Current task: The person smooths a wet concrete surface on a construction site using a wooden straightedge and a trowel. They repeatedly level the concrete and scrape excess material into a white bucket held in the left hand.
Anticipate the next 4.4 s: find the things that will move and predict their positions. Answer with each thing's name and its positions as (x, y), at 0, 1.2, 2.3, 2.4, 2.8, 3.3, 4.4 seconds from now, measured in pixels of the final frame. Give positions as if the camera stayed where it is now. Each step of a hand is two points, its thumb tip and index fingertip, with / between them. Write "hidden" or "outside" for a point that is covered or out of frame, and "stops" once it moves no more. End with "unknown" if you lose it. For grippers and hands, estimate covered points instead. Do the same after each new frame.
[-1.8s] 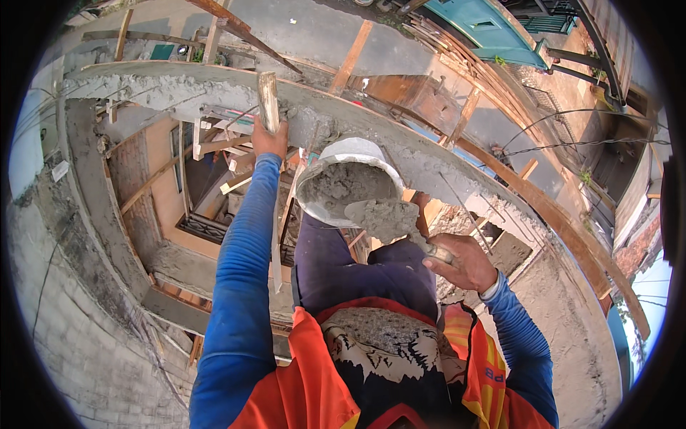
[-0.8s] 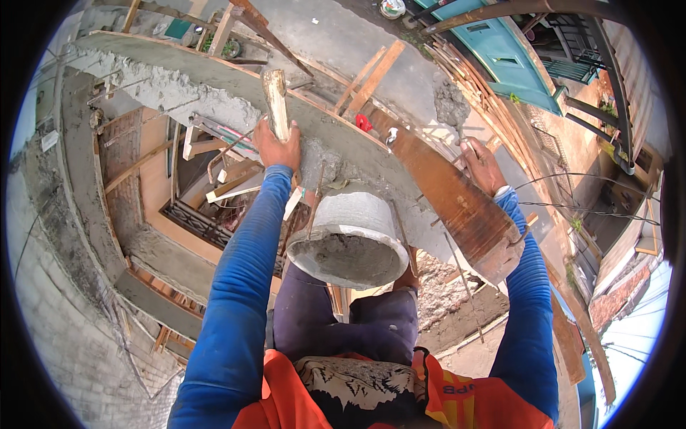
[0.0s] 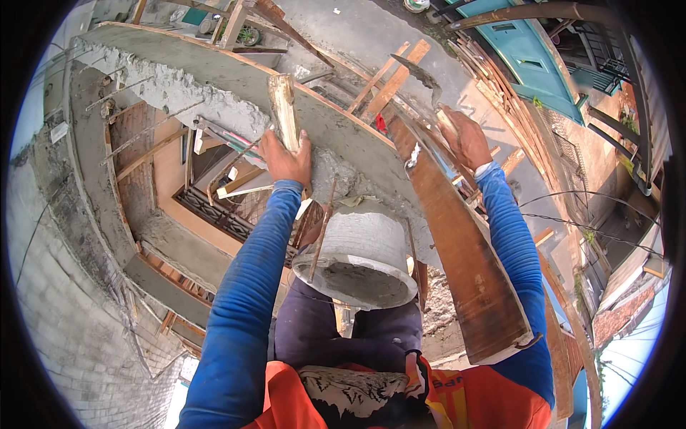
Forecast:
wooden-handled mortar trowel: (429, 85) hidden (380, 279) (379, 283) (378, 306) (386, 303) (346, 282)
right hand: (441, 130)/(443, 109) (434, 175)/(428, 165) (368, 305)/(380, 292) (373, 306)/(384, 293) (394, 340)/(400, 317) (398, 349)/(406, 328) (357, 317)/(369, 301)

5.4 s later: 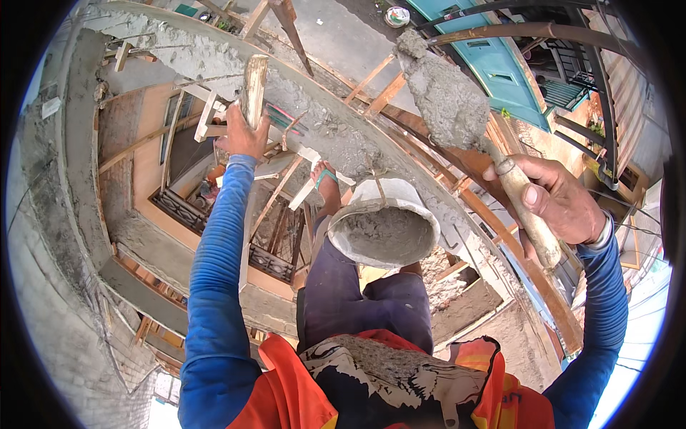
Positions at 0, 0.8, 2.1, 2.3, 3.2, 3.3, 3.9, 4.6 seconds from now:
wooden-handled mortar trowel: (472, 127) (410, 50) (386, 52) (368, 85) (369, 117) (356, 109) (374, 112) (378, 106)
left hand: (267, 114)/(246, 107) (285, 78)/(258, 67) (285, 81)/(263, 74) stops
right hand: (519, 204)/(496, 194) (435, 72)/(431, 75) (417, 62)/(418, 50) (387, 97)/(394, 91) (382, 135)/(386, 126) (369, 124)/(376, 114) (392, 120)/(395, 105) (384, 109)/(404, 115)

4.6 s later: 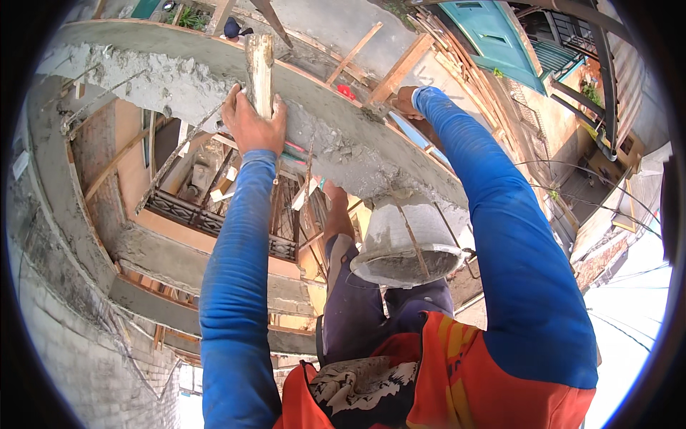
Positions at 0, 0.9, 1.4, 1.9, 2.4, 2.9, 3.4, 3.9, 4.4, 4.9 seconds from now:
wooden-handled mortar trowel: (383, 106) (388, 108) (396, 122) (388, 109) (390, 49) (434, 287) (425, 265) (413, 277) (391, 330) (429, 95)
left hand: (275, 100)/(245, 94) (275, 101)/(246, 96) (277, 101)/(248, 96) (277, 97)/(248, 93) (277, 96)/(245, 90) (278, 93)/(240, 85) (275, 91)/(236, 83) (274, 92)/(232, 82) (276, 95)/(236, 84) (277, 100)/(246, 90)
right hand: (391, 110)/(412, 115) (395, 112)/(402, 110) (407, 129)/(415, 124) (396, 124)/(407, 116) (415, 93)/(428, 69) (444, 321)/(450, 308) (440, 278)/(439, 267) (442, 295)/(443, 277) (428, 359)/(435, 337) (489, 164)/(487, 145)

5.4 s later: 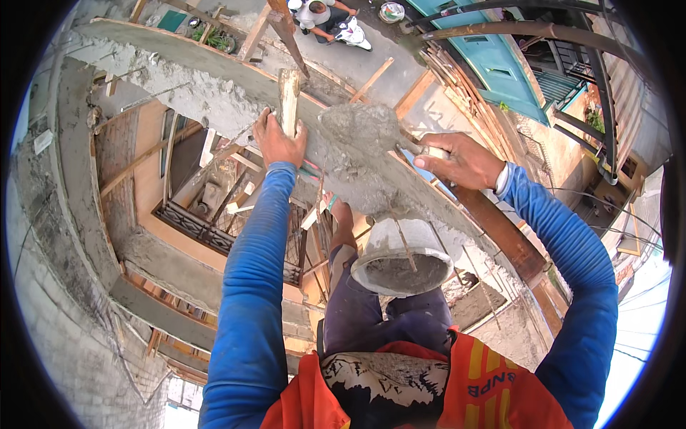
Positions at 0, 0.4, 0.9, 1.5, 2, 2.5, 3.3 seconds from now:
wooden-handled mortar trowel: (379, 133) (388, 95) (397, 82) (388, 135) (391, 142) (393, 140) (393, 134)
right hand: (418, 164)/(423, 152) (411, 119)/(415, 116) (420, 102)/(424, 101) (408, 146)/(412, 140) (399, 154)/(411, 143) (406, 146)/(408, 143) (401, 151)/(400, 147)

